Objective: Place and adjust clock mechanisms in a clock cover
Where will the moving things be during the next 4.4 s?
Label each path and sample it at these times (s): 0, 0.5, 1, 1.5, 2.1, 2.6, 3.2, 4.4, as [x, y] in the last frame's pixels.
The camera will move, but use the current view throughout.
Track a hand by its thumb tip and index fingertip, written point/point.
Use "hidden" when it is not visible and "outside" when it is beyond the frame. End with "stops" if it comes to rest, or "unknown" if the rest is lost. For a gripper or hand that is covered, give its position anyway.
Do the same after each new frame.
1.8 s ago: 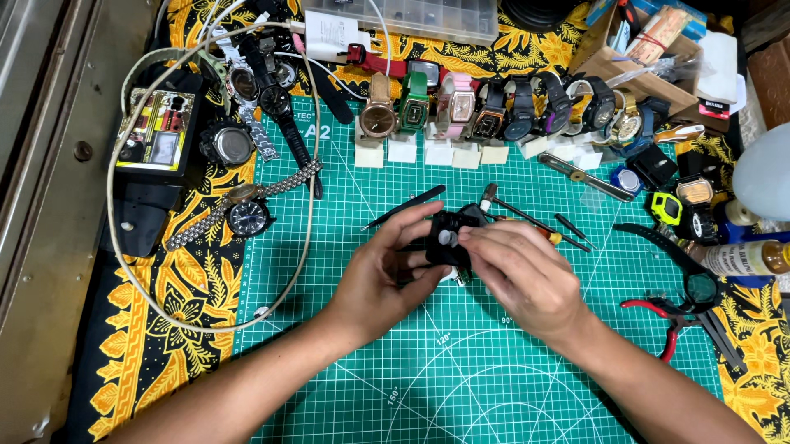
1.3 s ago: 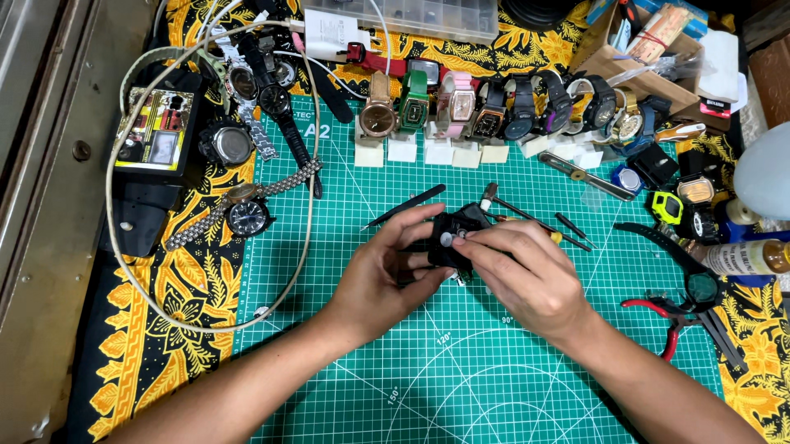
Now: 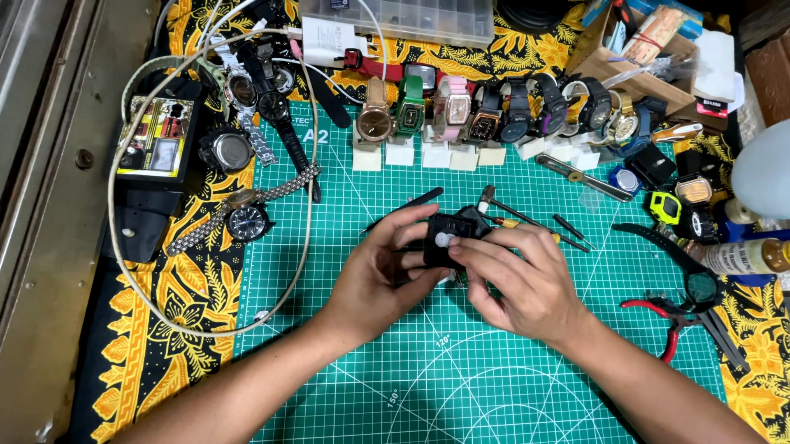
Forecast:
black square clock movement case: [448, 242] [450, 242] [450, 242] [449, 240] [454, 246] [451, 243] [409, 202] [441, 233]
white module with copper coil: [448, 277] [448, 277] [448, 277] [448, 277] [448, 277] [448, 277] [448, 277] [489, 228]
small translucent gear: [443, 239] [447, 239] [448, 240] [449, 239] [455, 245] [451, 240] [409, 202] [444, 231]
left hand: [447, 278]/[440, 207] [447, 279]/[443, 208] [448, 279]/[443, 208] [445, 279]/[440, 206] [448, 284]/[447, 212] [446, 280]/[443, 209] [416, 235]/[385, 175] [436, 268]/[427, 200]
right hand: [471, 264]/[452, 252] [464, 272]/[454, 247] [464, 278]/[463, 242] [466, 285]/[467, 248] [474, 277]/[465, 238] [475, 279]/[471, 243] [449, 284]/[444, 259] [503, 237]/[490, 205]

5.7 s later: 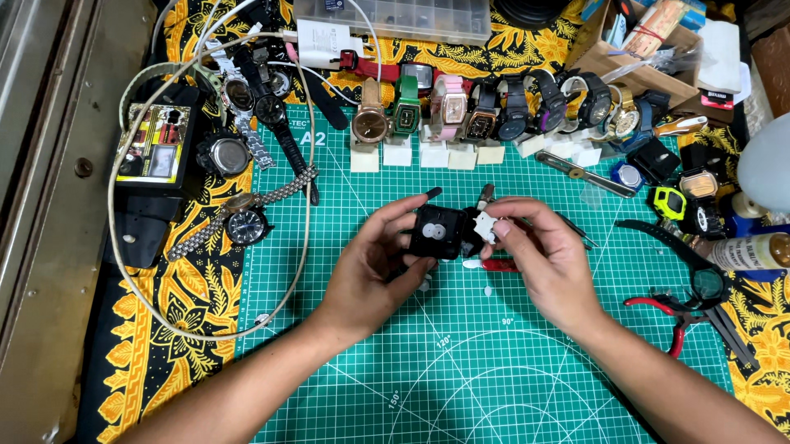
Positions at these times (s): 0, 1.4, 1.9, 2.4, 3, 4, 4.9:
black square clock movement case: [437, 232] [442, 238] [443, 240] [444, 241] [447, 246] [402, 220] [420, 227]
white module with copper coil: [485, 228] [455, 231] [454, 237] [453, 241] [456, 245] [407, 219] [423, 225]
white plastic gear: [425, 285] [425, 285] [425, 285] [425, 285] [425, 285] [425, 285] [436, 274]
left hand: [432, 266]/[427, 196] [440, 276]/[433, 205] [443, 278]/[435, 211] [446, 280]/[438, 210] [444, 277]/[441, 216] [403, 228]/[391, 198] [418, 245]/[408, 203]
right hand: [503, 229]/[489, 211] [464, 251]/[465, 215] [463, 254]/[462, 218] [462, 259]/[460, 224] [467, 249]/[468, 217] [427, 285]/[423, 271] [446, 275]/[439, 263]

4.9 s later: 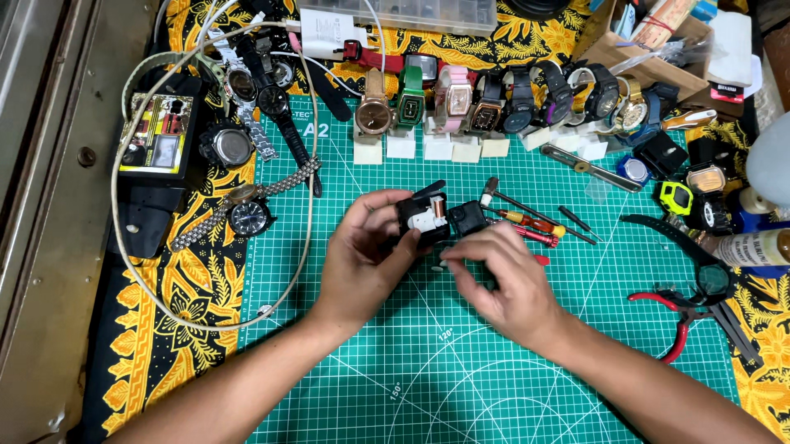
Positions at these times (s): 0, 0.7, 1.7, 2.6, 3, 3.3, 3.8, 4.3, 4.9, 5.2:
black square clock movement case: [423, 220] [440, 233] [421, 216] [425, 219] [443, 237] [443, 240] [435, 240] [444, 242] stops
white module with copper coil: [427, 217] [444, 232] [425, 215] [428, 216] [445, 239] [446, 243] [439, 247] [448, 247] stops
white plastic gear: [439, 266] [458, 239] [468, 258] hidden hidden hidden hidden hidden hidden hidden
left hand: [422, 237]/[411, 195] [431, 257]/[431, 206] [418, 237]/[409, 190] [401, 228]/[412, 193] [428, 247]/[440, 210] [431, 248]/[445, 210] [427, 257]/[436, 218] [434, 260]/[446, 223] stops
right hand: [450, 268]/[442, 256] [468, 238]/[463, 232] [458, 261]/[453, 255] [456, 280]/[452, 272] [453, 251]/[446, 228] [447, 256]/[442, 236] [444, 267]/[446, 235] [446, 265]/[454, 242] stops

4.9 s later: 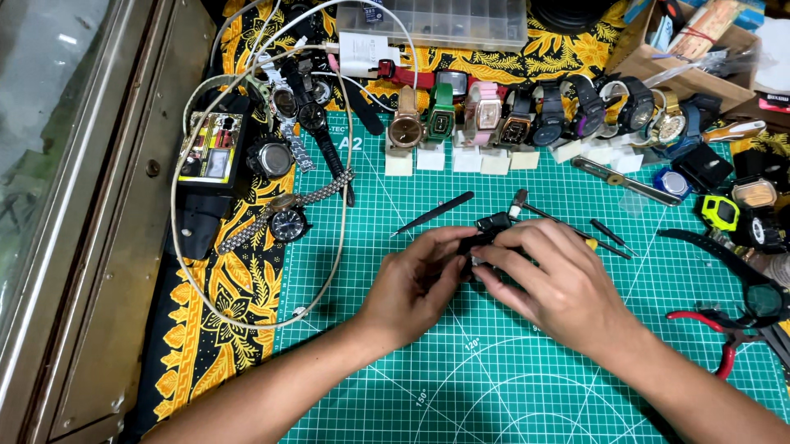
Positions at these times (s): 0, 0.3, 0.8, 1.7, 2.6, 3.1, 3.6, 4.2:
white module with copper coil: [476, 259] [480, 260] [482, 258] [485, 255] [488, 256] stops
left hand: [463, 267]/[475, 231] [465, 268]/[477, 232] [462, 266]/[474, 230] [481, 285]/[480, 218] stops
right hand: [474, 273]/[483, 254] [477, 277]/[484, 256] [478, 273]/[477, 251] [484, 267]/[490, 245] [497, 272]/[491, 237] [495, 283]/[491, 234] [500, 281]/[490, 238] [504, 283]/[494, 234]

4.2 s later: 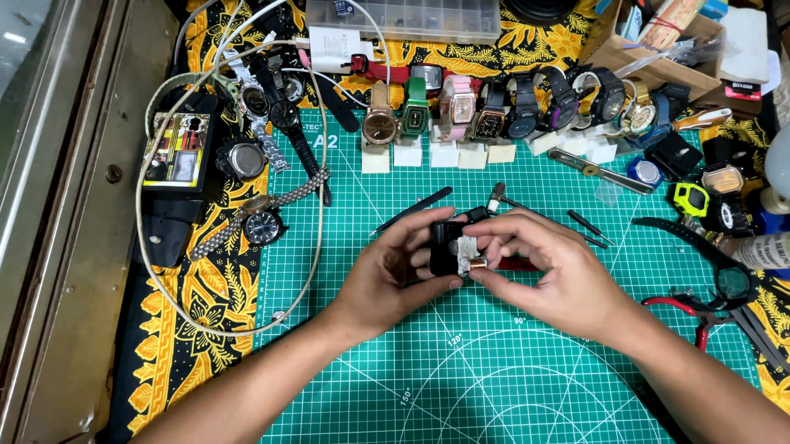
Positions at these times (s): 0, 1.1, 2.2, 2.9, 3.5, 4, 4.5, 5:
black square clock movement case: [448, 248] [444, 239] [455, 258] [450, 252] [443, 236] [416, 209] [408, 205] [428, 218]
white module with copper coil: [469, 254] [489, 296] stops
small translucent gear: hidden [461, 229] [460, 254] [454, 246] [443, 229] [414, 202] [405, 198] [425, 210]
left hand: [460, 287]/[456, 209] [450, 273]/[443, 212] [459, 292]/[462, 230] [455, 283]/[457, 217] [450, 274]/[440, 204] [428, 249]/[402, 181] [417, 249]/[393, 180] [432, 264]/[415, 190]
right hand: [481, 278]/[469, 229] [500, 259]/[485, 245] [473, 251]/[469, 247] [464, 246]/[457, 236] [498, 239]/[480, 235] [474, 261]/[465, 254] [455, 252]/[450, 243] [464, 242]/[462, 234]

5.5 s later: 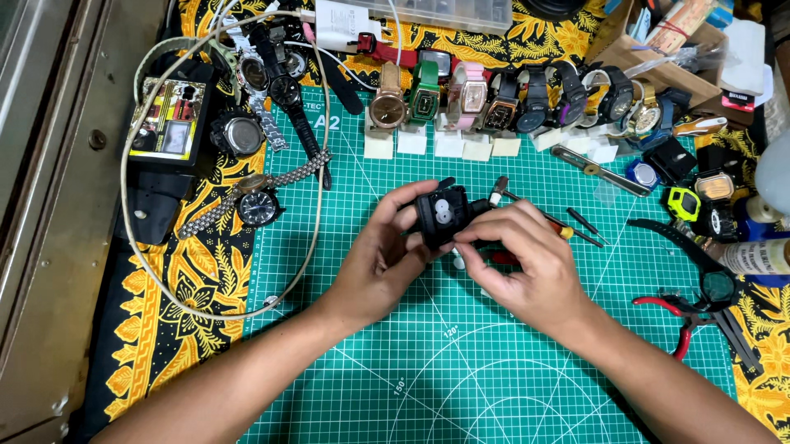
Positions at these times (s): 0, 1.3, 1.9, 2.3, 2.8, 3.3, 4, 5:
left hand: [430, 251]/[440, 180] [440, 253]/[451, 183] [436, 258]/[448, 189] [439, 253]/[448, 181] [434, 257]/[443, 195] [434, 260]/[444, 196] [441, 262]/[454, 193] [438, 255]/[448, 188]

